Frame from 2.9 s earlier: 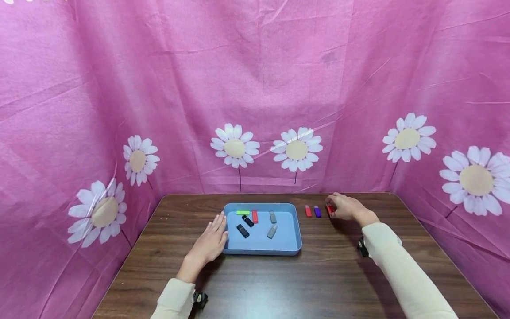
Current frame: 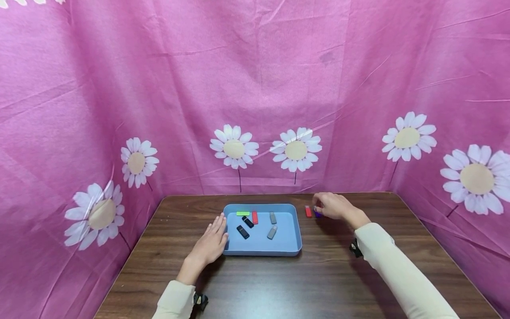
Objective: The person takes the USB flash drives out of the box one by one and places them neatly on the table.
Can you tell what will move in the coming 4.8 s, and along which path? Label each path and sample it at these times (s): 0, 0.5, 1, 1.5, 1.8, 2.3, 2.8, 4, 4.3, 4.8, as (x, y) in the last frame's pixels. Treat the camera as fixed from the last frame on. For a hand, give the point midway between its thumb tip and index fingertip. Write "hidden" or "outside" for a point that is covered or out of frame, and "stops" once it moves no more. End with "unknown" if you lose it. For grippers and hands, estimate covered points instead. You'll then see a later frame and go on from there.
gray USB flash drive: (272, 233) (272, 233) (272, 233) (272, 233) (272, 233) (272, 233) hidden hidden (274, 220) (287, 216)
right hand: (321, 208) (302, 208) (285, 215) (279, 226) (277, 229) (275, 233) (276, 238) (274, 227) (280, 225) (292, 221)

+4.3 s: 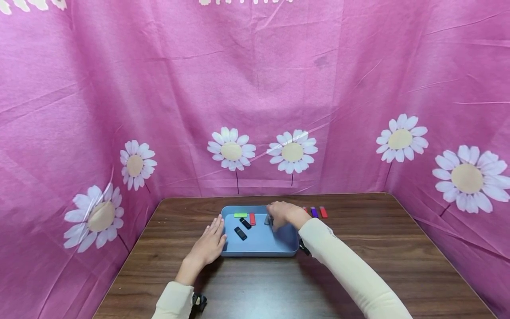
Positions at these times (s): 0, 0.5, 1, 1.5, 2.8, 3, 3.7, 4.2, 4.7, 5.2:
gray USB flash drive: (271, 221) (284, 217) (294, 214) (309, 210) (333, 208) stops
right hand: (277, 225) (289, 221) (300, 218) (317, 214) (341, 208) (340, 209) (340, 212) (340, 213) (341, 212) (333, 208)

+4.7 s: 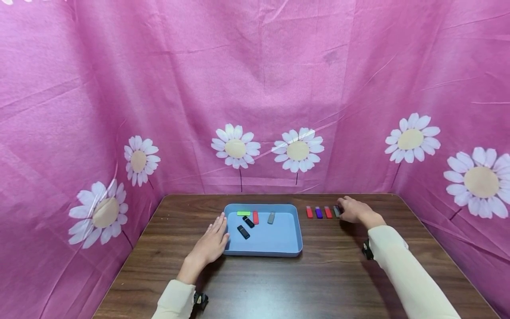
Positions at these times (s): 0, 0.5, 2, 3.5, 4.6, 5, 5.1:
right hand: (347, 212) (338, 209) (283, 211) (273, 225) (273, 226) (278, 223) (279, 222)

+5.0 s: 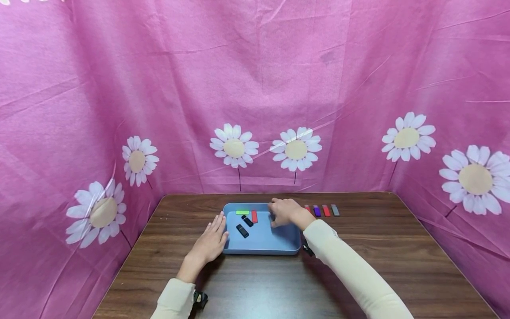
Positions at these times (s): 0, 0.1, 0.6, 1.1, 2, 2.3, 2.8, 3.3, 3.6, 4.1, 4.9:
gray USB flash drive: (273, 216) (274, 216) (282, 215) (292, 214) (322, 209) (331, 209) (341, 209) stops
right hand: (276, 222) (278, 221) (286, 220) (295, 218) (326, 211) (335, 212) (345, 212) (351, 211) stops

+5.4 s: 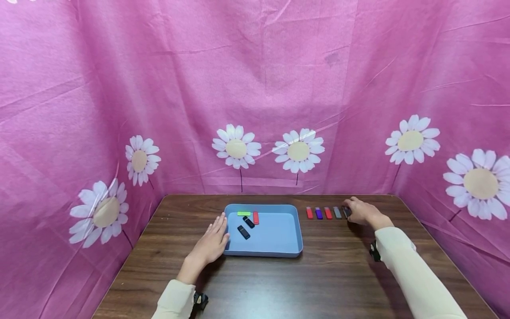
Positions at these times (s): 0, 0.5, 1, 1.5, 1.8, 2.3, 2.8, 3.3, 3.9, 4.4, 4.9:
right hand: (356, 215) (349, 211) (331, 207) (304, 205) (289, 205) (268, 211) (257, 216) (252, 222) (254, 227) stops

